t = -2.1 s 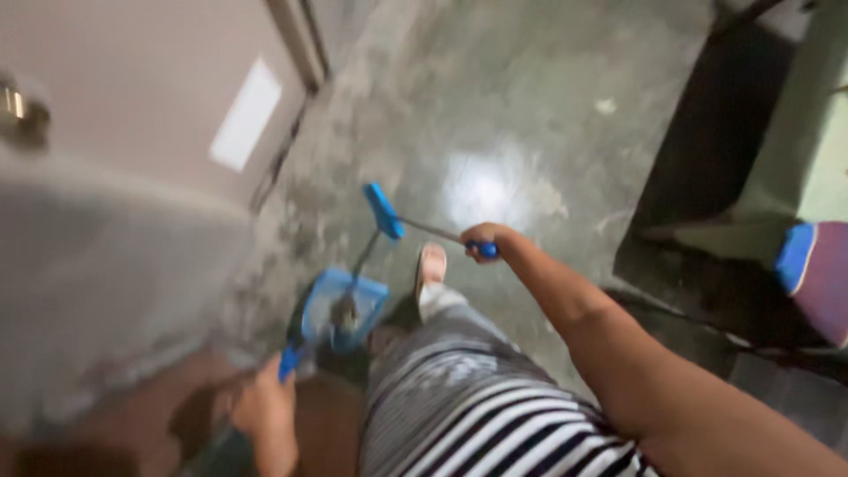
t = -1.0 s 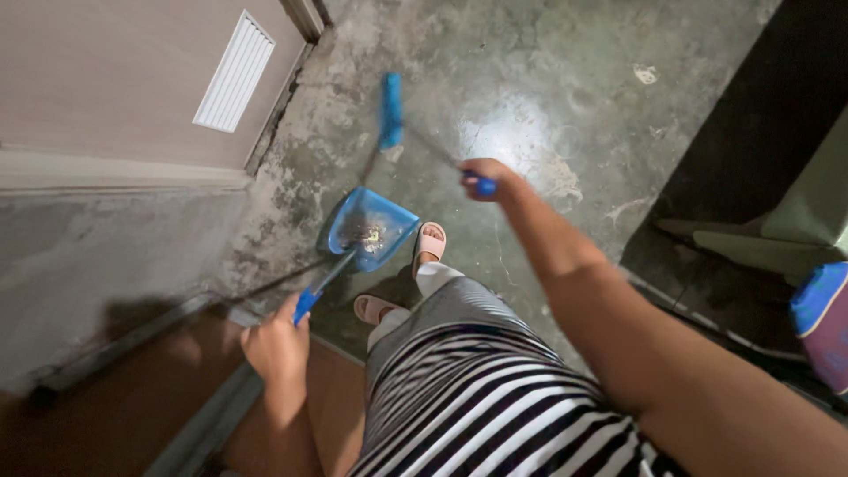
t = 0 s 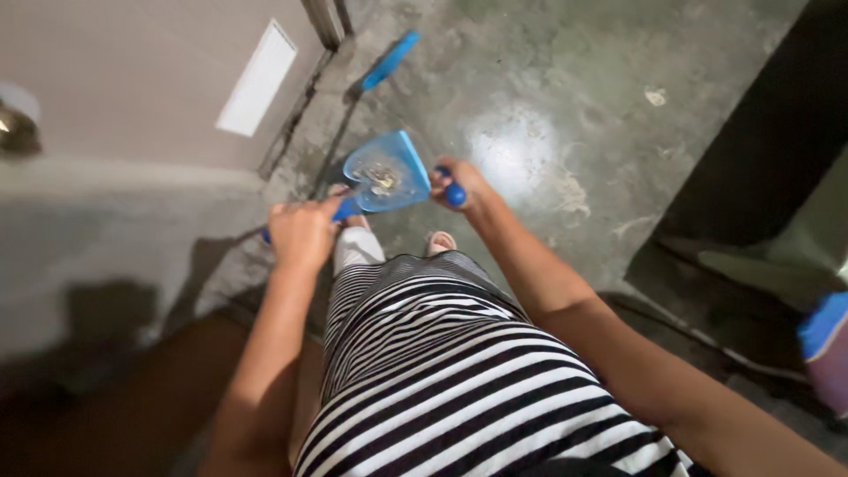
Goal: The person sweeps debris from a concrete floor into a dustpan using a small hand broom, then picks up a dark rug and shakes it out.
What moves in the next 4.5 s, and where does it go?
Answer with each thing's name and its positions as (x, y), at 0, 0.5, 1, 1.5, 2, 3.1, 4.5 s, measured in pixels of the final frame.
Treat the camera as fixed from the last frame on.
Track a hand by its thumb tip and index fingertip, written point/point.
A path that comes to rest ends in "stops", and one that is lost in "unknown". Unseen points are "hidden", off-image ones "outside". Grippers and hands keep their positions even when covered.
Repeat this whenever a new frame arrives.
blue broom with metal handle: (391, 61) (353, 61) (358, 15) (481, 2) outside outside (482, 113)
blue long-handled dustpan: (387, 174) (346, 124) (356, 87) (409, 64) (449, 31) (409, 31) (390, 77)
left hand: (338, 220)/(338, 199) (289, 170)/(295, 152) (279, 135)/(288, 111) (321, 95)/(326, 74) (359, 70)/(367, 52) (328, 57)/(337, 37) (304, 36)/(322, 28)
right hand: (439, 159)/(442, 169) (407, 146)/(410, 149) (398, 126)/(397, 126) (489, 141)/(493, 132) (547, 75)/(552, 67) (549, 160)/(552, 139) (412, 231)/(425, 228)

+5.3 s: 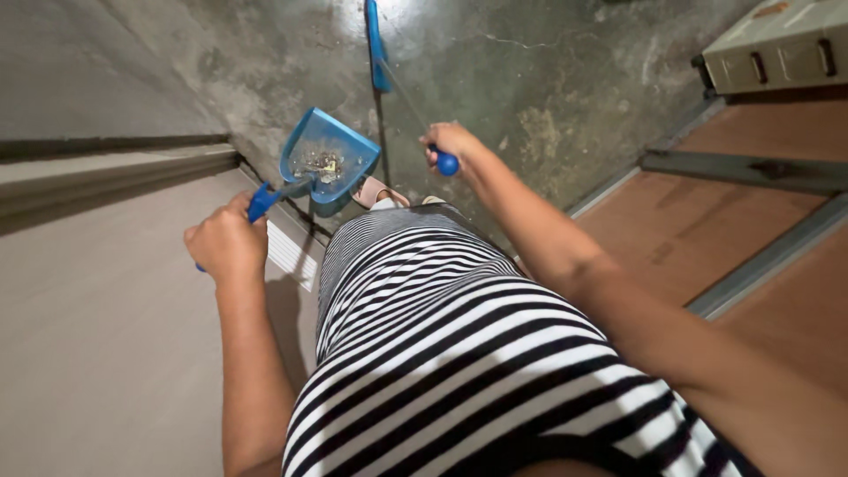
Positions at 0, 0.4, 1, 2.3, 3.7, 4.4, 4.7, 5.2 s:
blue broom with metal handle: (376, 48) (442, 120) (361, 86) (299, 25) outside (354, 11) (313, 99) outside
blue long-handled dustpan: (327, 159) (316, 158) (276, 160) (314, 144) (305, 104) (311, 128) (313, 131) (324, 142)
left hand: (254, 213)/(252, 201) (251, 225)/(248, 209) (240, 243)/(231, 226) (290, 238)/(280, 226) (263, 136)/(264, 134) (247, 135)/(251, 135) (251, 142)/(252, 139) (293, 201)/(287, 197)
right hand: (425, 141)/(429, 140) (438, 172)/(437, 174) (379, 110)/(384, 112) (430, 64)/(431, 63) (437, 34)/(437, 28) (460, 49)/(449, 37) (447, 91)/(438, 84) (465, 9)/outside

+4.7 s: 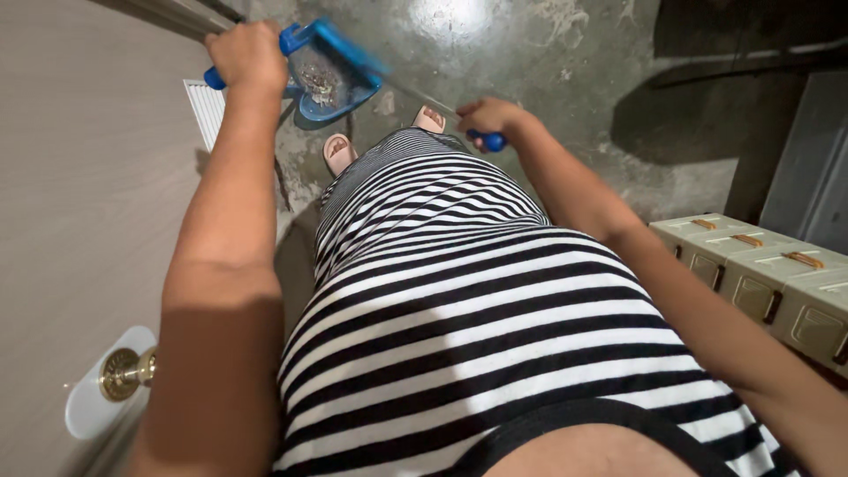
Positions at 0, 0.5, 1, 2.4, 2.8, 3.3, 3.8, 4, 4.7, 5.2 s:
blue broom with metal handle: (350, 52) outside (342, 95) (472, 56) (340, 154) (363, 88) (302, 52) (298, 3) (324, 170) (306, 143)
blue long-handled dustpan: (331, 78) (336, 95) (332, 133) (331, 183) (326, 188) (318, 191) (307, 192) (311, 200) (340, 251) (344, 265)
left hand: (268, 46)/(271, 45) (273, 125)/(270, 118) (273, 146)/(263, 139) (285, 212)/(275, 208) (271, 206)/(266, 204) (274, 213)/(267, 211) (278, 237)/(270, 236) (295, 259)/(284, 260) (324, 299)/(314, 301) (320, 302)/(317, 300)
right hand: (464, 128)/(460, 117) (516, 77)/(518, 63) (467, 137)/(462, 131) (516, 133)/(517, 137) (473, 182)/(466, 172) (459, 149)/(457, 142) (445, 96)/(439, 80) (413, 39)/(417, 35) (442, 161)/(436, 153) (422, 147)/(413, 134)

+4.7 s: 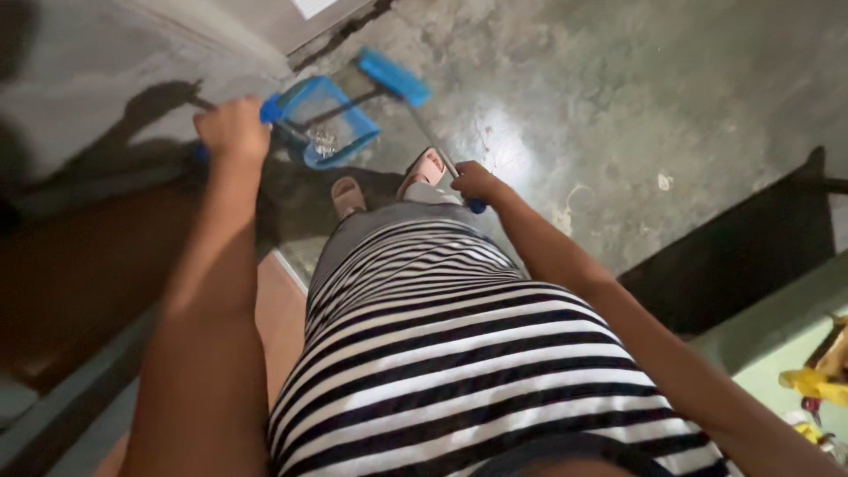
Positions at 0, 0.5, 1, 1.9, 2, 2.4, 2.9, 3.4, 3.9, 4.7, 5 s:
blue broom with metal handle: (394, 78) (418, 49) (328, 93) (328, 109) (372, 100) (300, 145) (515, 93) (629, 238) (542, 164) (598, 169) (532, 74)
blue long-handled dustpan: (330, 123) (310, 136) (281, 152) (257, 179) (256, 180) (275, 171) (382, 147) (512, 142) (533, 142) (517, 68) (502, 31)
left hand: (265, 127)/(257, 117) (252, 126)/(252, 122) (228, 166)/(219, 158) (197, 189)/(184, 178) (197, 191)/(183, 181) (209, 188)/(196, 175) (302, 136)/(304, 122) (472, 100)/(480, 96) (530, 83)/(532, 84) outside outside
right hand: (455, 185)/(456, 177) (463, 159)/(466, 148) (460, 181)/(459, 168) (444, 207)/(445, 188) (442, 199)/(446, 181) (414, 233)/(416, 217) (480, 251)/(484, 247) (548, 286)/(550, 285) (498, 258)/(495, 256) (530, 216)/(527, 215) (476, 161)/(480, 157)

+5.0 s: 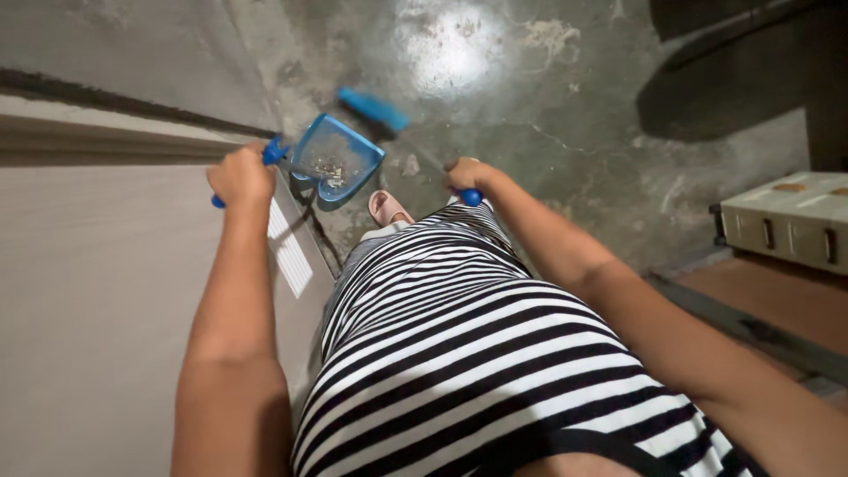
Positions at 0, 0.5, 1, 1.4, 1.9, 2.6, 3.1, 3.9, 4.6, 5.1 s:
blue broom with metal handle: (375, 110) (418, 43) (591, 171) (491, 183) (574, 152) (572, 141) (577, 80) (548, 4) (510, 21) outside
blue long-handled dustpan: (337, 159) (340, 152) (411, 152) (444, 174) (464, 194) (492, 107) (485, 82) (470, 62) (485, 55) (486, 58)
left hand: (273, 169)/(265, 154) (282, 157)/(277, 143) (358, 143)/(362, 143) (393, 156)/(392, 155) (411, 157)/(412, 144) (455, 78)/(456, 79) (444, 38)/(446, 40) (413, 31)/(415, 14) (430, 42)/(422, 34) (472, 55)/(456, 27)
right hand: (447, 182)/(444, 171) (495, 184)/(496, 166) (538, 248)/(540, 244) (479, 285)/(482, 272) (527, 291)/(540, 274) (539, 221)/(536, 225) (570, 209)/(574, 200) (596, 140)/(593, 129) (624, 95)/(609, 92) outside

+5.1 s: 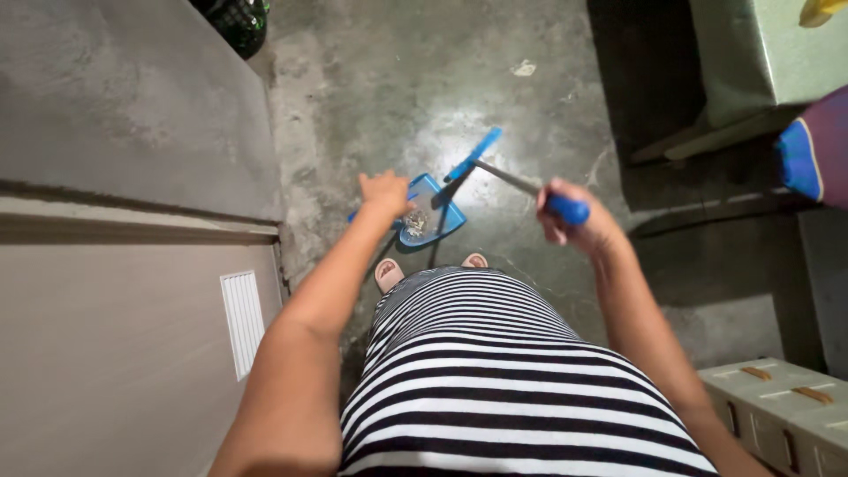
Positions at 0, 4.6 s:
blue broom with metal handle: (474, 156) (558, 110)
left hand: (413, 211)/(406, 188) (446, 206)/(441, 204)
right hand: (554, 182)/(538, 203) (711, 84)/(698, 94)

